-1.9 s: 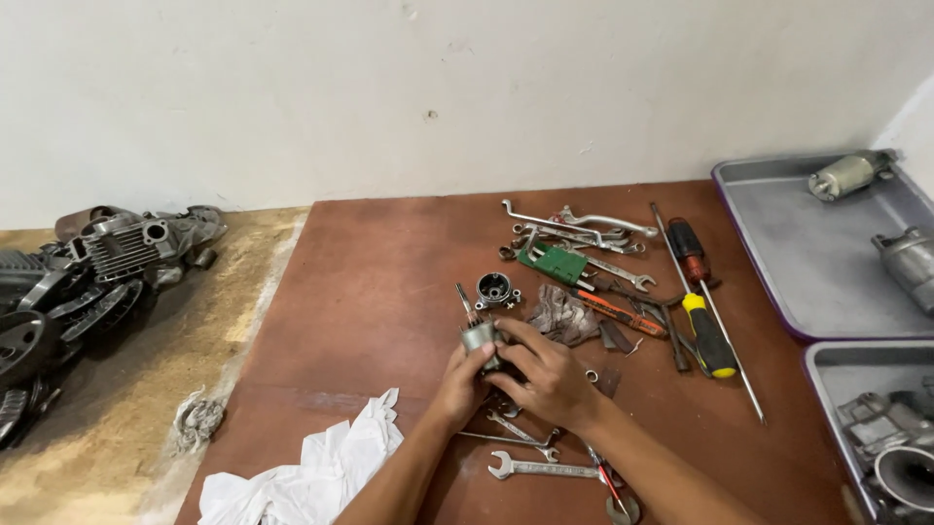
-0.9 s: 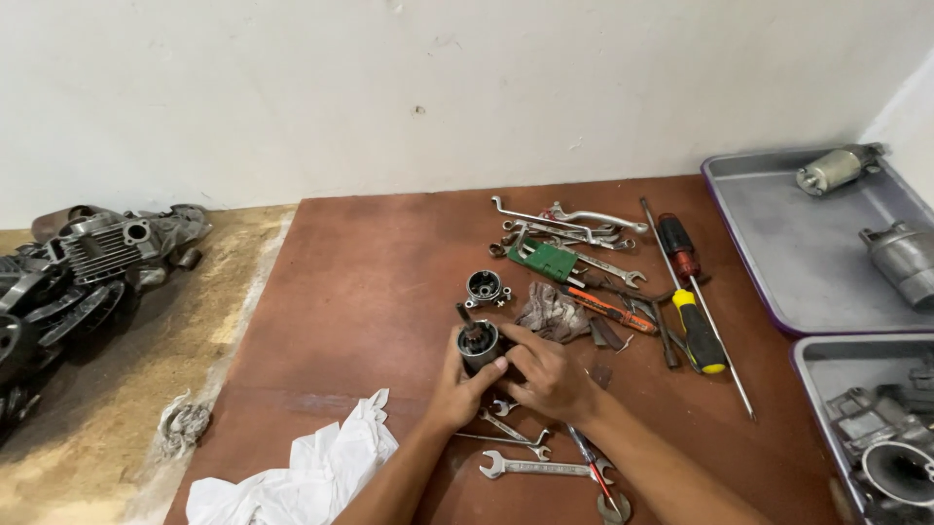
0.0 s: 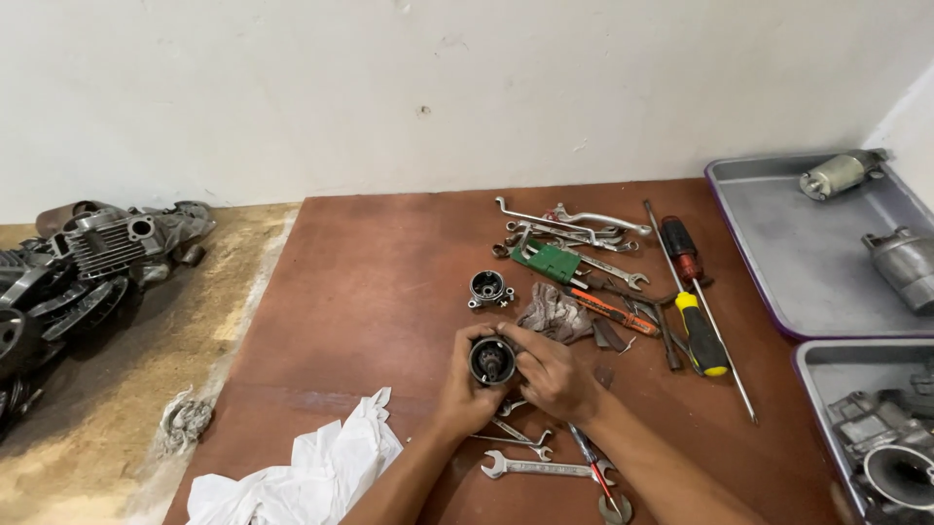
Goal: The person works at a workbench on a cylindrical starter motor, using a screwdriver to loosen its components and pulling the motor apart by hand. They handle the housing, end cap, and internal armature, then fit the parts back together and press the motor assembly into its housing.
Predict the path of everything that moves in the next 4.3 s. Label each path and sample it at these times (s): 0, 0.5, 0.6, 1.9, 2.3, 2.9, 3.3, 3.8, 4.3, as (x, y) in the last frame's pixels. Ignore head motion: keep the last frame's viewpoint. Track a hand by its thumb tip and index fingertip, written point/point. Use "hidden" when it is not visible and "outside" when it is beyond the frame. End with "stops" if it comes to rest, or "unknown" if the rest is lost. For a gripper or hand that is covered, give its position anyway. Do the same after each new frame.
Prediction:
cylindrical starter motor housing: (492, 362) (493, 362) (492, 361) (485, 351) (483, 351) stops
metal motor end cap: (489, 289) (489, 289) (489, 289) (489, 289) (489, 289) (489, 289) (486, 289) (507, 296) (514, 314)
left hand: (509, 380)/(492, 333) (509, 381)/(495, 334) (502, 382)/(492, 332) (503, 372)/(484, 330) (488, 379)/(481, 328) (507, 366)/(479, 328) stops
right hand: (520, 356)/(517, 354) (518, 354)/(521, 361) (517, 353)/(521, 358) (515, 375)/(492, 327) (498, 377)/(487, 327) (518, 339)/(515, 299) (477, 316)/(496, 271) (501, 327)/(508, 275) (515, 352)/(512, 291)

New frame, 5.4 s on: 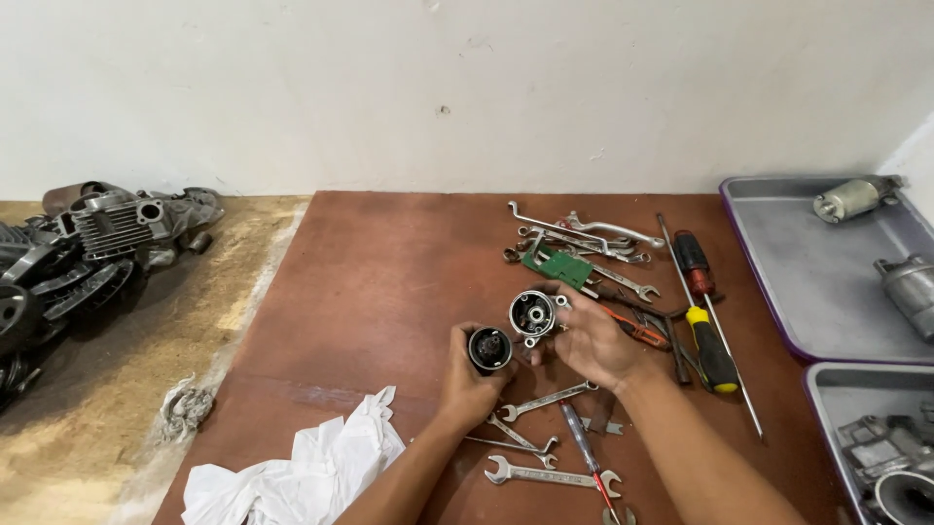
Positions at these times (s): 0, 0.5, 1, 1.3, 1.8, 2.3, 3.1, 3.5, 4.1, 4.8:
metal motor end cap: (534, 314) (530, 319) (527, 311) (503, 343) (505, 346) (507, 345) (503, 347) (502, 345) (490, 328) (473, 300)
left hand: (519, 367)/(486, 330) (516, 365)/(485, 328) (511, 361)/(483, 331) (512, 364)/(484, 330) (509, 369)/(489, 333) (511, 377)/(491, 334) (511, 379)/(496, 336) (504, 380)/(494, 334) (527, 366)/(497, 341) (479, 323)/(490, 335)
right hand: (560, 310)/(536, 282) (545, 315)/(537, 285) (524, 340)/(531, 289) (516, 372)/(496, 331) (518, 371)/(492, 337) (523, 373)/(495, 341) (521, 373)/(494, 338) (516, 372)/(492, 336) (518, 359)/(505, 302) (483, 376)/(490, 306)

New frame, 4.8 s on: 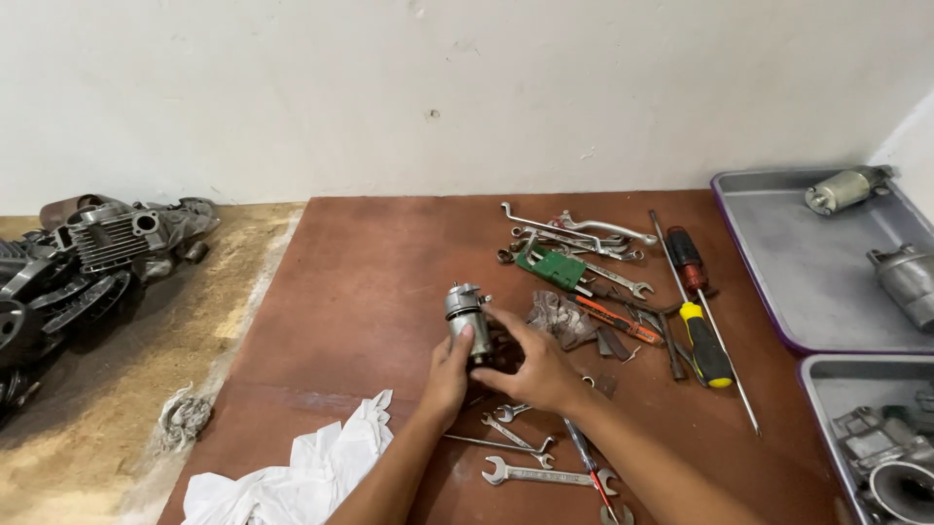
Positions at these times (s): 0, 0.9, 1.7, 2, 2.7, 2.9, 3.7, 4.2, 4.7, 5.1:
cylindrical starter motor housing: (473, 335) (499, 329) (520, 324) (520, 323) (522, 325) (513, 336) (490, 352) (484, 347) (483, 348) (488, 355)
metal motor end cap: (464, 302) (473, 303) (482, 323) (486, 328) (485, 323) (483, 319) (470, 325) stops
left hand: (471, 325)/(484, 336) (433, 325)/(487, 332) (449, 322)/(458, 328) (458, 325)/(461, 326) (502, 349)/(470, 313) (496, 355)/(465, 310) (460, 326)/(469, 309) (457, 324)/(463, 308) (456, 325)/(460, 307) (454, 325)/(453, 308)
right hand: (476, 378)/(481, 307) (487, 354)/(503, 316) (524, 328)/(519, 312) (537, 308)/(532, 317) (523, 324)/(522, 303) (505, 354)/(513, 315) (493, 381)/(483, 355) (491, 381)/(480, 355) (495, 374)/(474, 355) (473, 376)/(483, 325)

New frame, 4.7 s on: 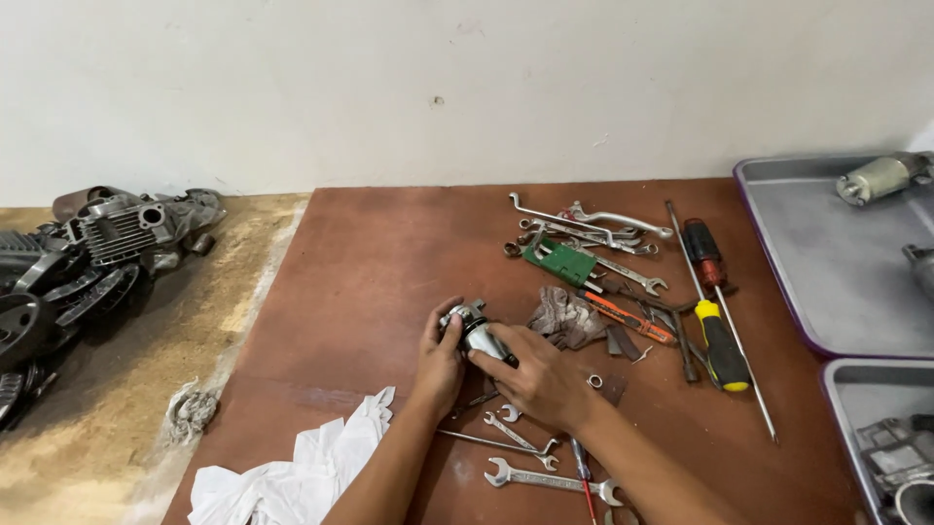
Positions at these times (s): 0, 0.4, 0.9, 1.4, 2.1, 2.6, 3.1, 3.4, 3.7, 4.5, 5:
left hand: (459, 318)/(464, 299) (457, 318)/(456, 300) (474, 325)/(460, 311) (467, 322)/(457, 314) (471, 320)/(461, 312) (471, 319)/(455, 310) (466, 316)/(451, 310) (468, 318)/(455, 311) (473, 318)/(460, 310) (458, 314)/(445, 312) (465, 314)/(448, 314)
right hand: (497, 369)/(475, 350) (474, 372)/(486, 319) (474, 354)/(491, 310) (470, 350)/(498, 319) (469, 352)/(497, 321) (481, 362)/(501, 325) (528, 376)/(511, 330) (524, 371)/(506, 336) (521, 377)/(511, 347) (522, 357)/(518, 342) (527, 348)/(525, 339)

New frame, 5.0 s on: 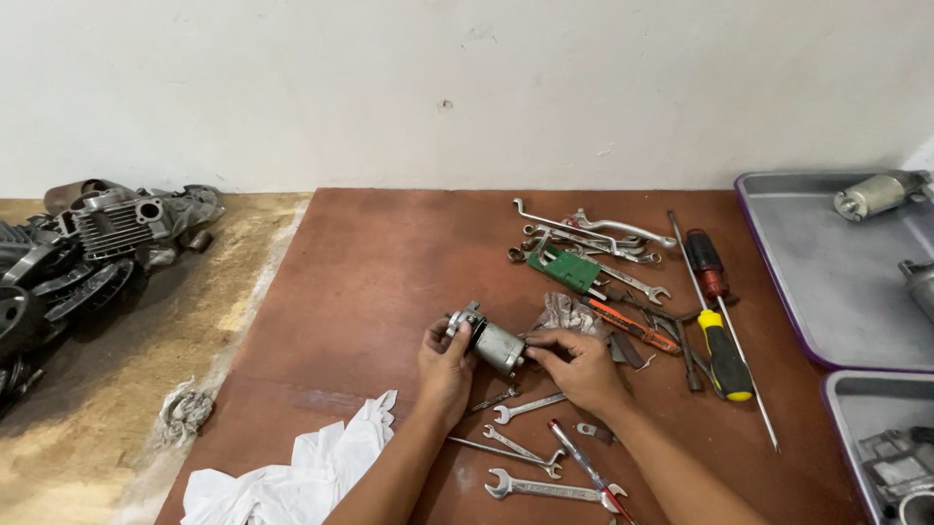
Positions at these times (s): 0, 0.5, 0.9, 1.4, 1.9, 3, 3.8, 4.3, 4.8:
cylindrical starter motor housing: (499, 347) (502, 346) (499, 350) (500, 348) (502, 347) (500, 349) (497, 345) (501, 312) (555, 214)
metal motor end cap: (467, 324) (468, 324) (467, 326) (471, 322) (474, 320) (472, 324) (468, 321) (475, 289) (516, 202)
left hand: (467, 320)/(450, 320) (472, 324)/(444, 311) (475, 325)/(447, 311) (477, 324)/(446, 312) (473, 322)/(451, 310) (480, 315)/(462, 318) (457, 324)/(463, 308) (450, 293)/(472, 282) (493, 202)/(521, 187)
right hand: (530, 355)/(527, 346) (533, 351)/(528, 339) (500, 376)/(500, 333) (503, 373)/(502, 331) (503, 371)/(503, 329) (502, 373)/(504, 332) (499, 367)/(510, 315) (508, 335)/(511, 290) (561, 245)/(572, 179)

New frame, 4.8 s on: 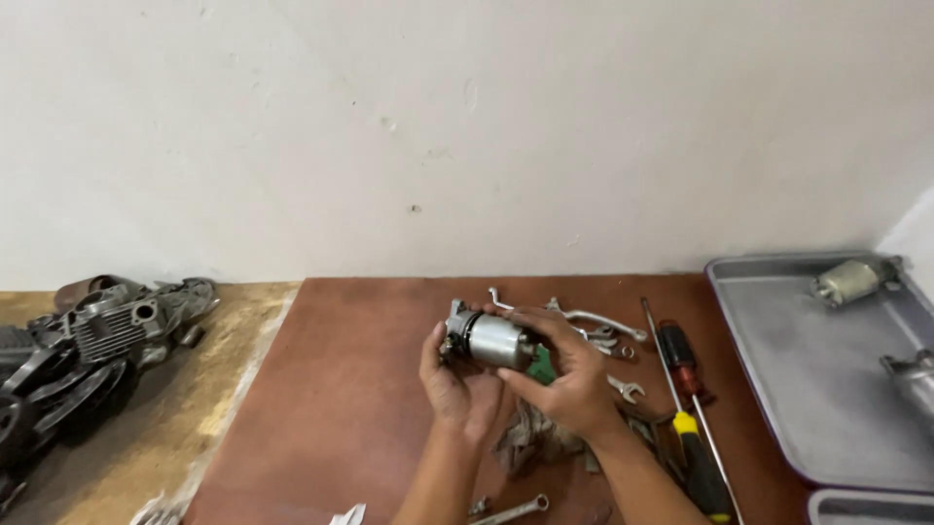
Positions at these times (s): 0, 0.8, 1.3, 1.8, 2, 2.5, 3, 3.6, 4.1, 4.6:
cylindrical starter motor housing: (499, 341) (571, 273) (585, 267) (576, 280) (570, 290) (552, 365) (565, 431) (583, 450) stops
metal motor end cap: (460, 330) (524, 279) (540, 278) (535, 296) (533, 309) (521, 384) (536, 449) (554, 469) stops
white cloth: (349, 516) (349, 516) (349, 516) (349, 516) (349, 516) (349, 516) (349, 516) (349, 516) outside outside
left hand: (440, 326)/(471, 306) (506, 290)/(537, 262) (473, 272)/(512, 270) (434, 472)/(438, 422) (396, 494)/(407, 430) (395, 513)/(391, 471) outside/(379, 485) outside/(354, 501) outside/(308, 518) outside
right hand: (503, 378)/(509, 315) (562, 282)/(593, 237) (606, 254)/(603, 251) (596, 263)/(593, 261) (591, 268)/(588, 270) (564, 330)/(567, 341) (574, 399)/(579, 396) (593, 418)/(597, 419) stops

